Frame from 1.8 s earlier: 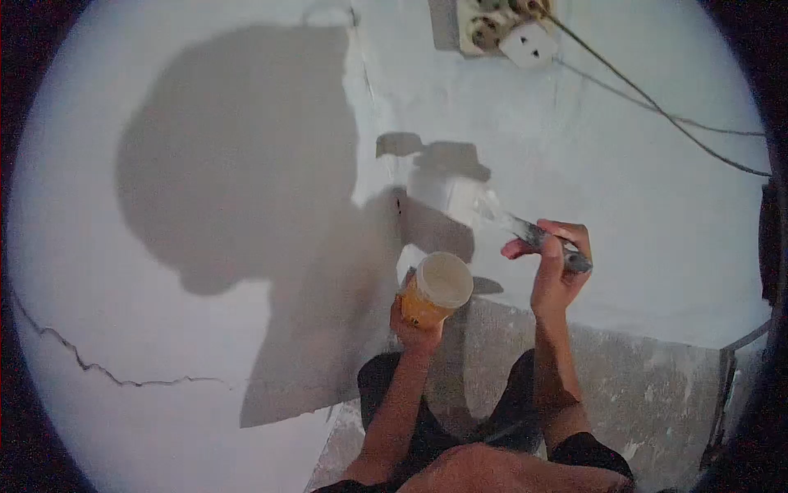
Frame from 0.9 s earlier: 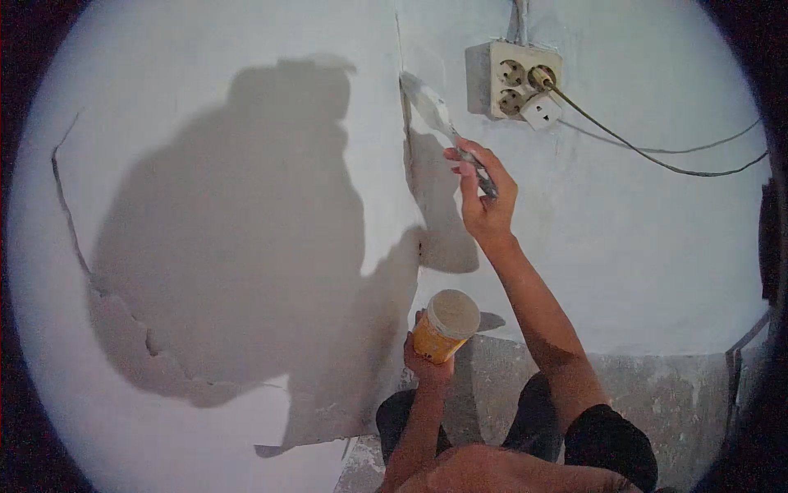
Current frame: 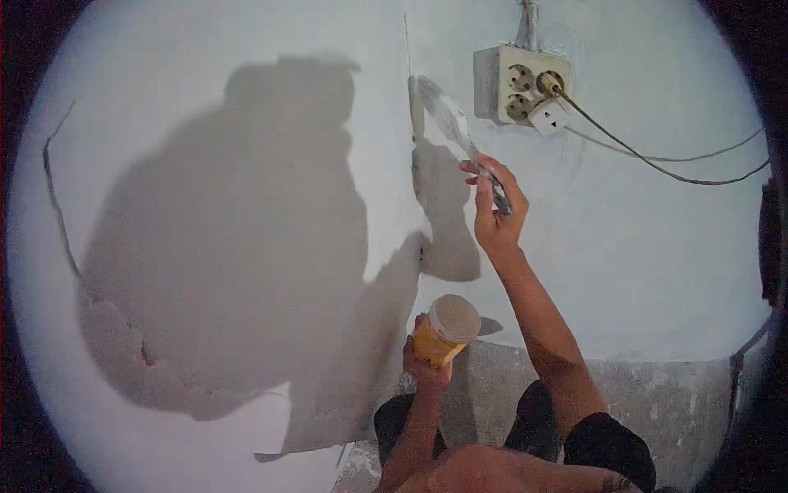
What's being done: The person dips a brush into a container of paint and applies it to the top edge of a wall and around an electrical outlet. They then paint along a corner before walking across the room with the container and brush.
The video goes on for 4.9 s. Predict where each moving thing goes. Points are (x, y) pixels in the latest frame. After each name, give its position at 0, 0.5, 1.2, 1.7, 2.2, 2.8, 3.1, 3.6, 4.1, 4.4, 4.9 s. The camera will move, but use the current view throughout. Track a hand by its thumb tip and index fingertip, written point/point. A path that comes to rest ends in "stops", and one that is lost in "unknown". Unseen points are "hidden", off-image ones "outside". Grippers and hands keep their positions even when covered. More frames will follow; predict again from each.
yellow plastic tub with white rim: (446, 330) (449, 330) (447, 332) (446, 330) (447, 330) (450, 327) (457, 323) stops
putty knife with dark handle: (472, 153) (463, 191) (462, 211) (471, 217) (467, 244) (473, 44) (488, 55) (472, 75) (479, 79) (488, 93) (462, 137)
left hand: (407, 340)/(422, 317) (413, 337)/(429, 317) (412, 339)/(430, 320) (410, 338)/(427, 318) (410, 339)/(426, 318) (412, 333)/(427, 312) (419, 329)/(433, 307) (418, 328)/(434, 306) (421, 328)/(432, 306) stops
right hand: (482, 180)/(479, 160) (474, 213)/(469, 196) (471, 230)/(467, 213) (480, 242)/(476, 227) (478, 258)/(472, 246) (476, 70)/(475, 47) (494, 77)/(491, 57) (481, 96)/(480, 74) (485, 104)/(482, 82) (495, 119)/(493, 95) (475, 160)/(472, 135)

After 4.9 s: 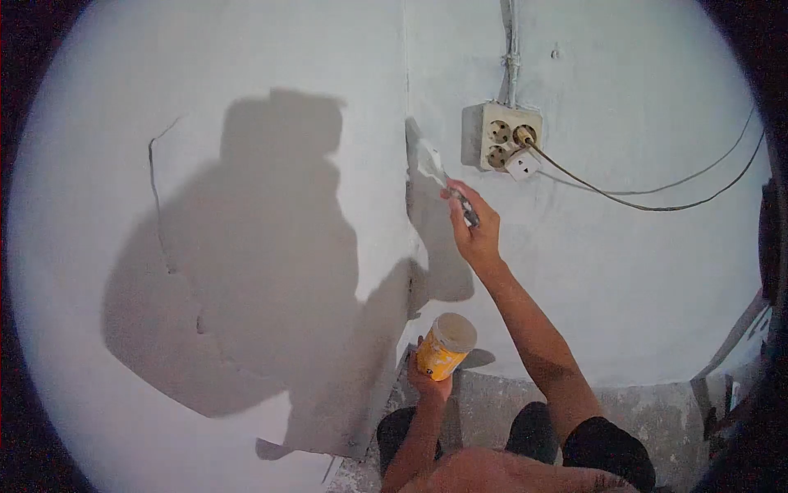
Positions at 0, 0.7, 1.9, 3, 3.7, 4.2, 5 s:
yellow plastic tub with white rim: (446, 346) (446, 347) (521, 414) hidden hidden hidden hidden
putty knife with dark handle: (448, 184) (451, 213) (726, 244) hidden hidden hidden hidden
left hand: (413, 354)/(424, 335) (414, 353)/(425, 336) (470, 389)/(505, 388) unknown
right hand: (458, 202)/(456, 182) (459, 230)/(456, 213) (727, 212)/(717, 215) unknown

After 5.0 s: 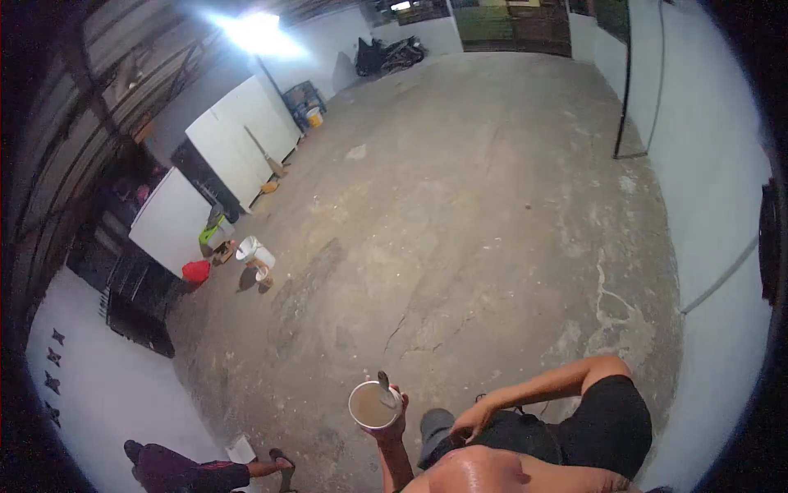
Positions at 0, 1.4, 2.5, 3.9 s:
yellow plastic tub with white rim: hidden (268, 185) (227, 174) (208, 178)
putty knife with dark handle: hidden (274, 177) (228, 171) (209, 174)
right hand: (466, 444)/(455, 440) (296, 193)/(296, 198) (245, 167)/(245, 171) (235, 175)/(236, 179)

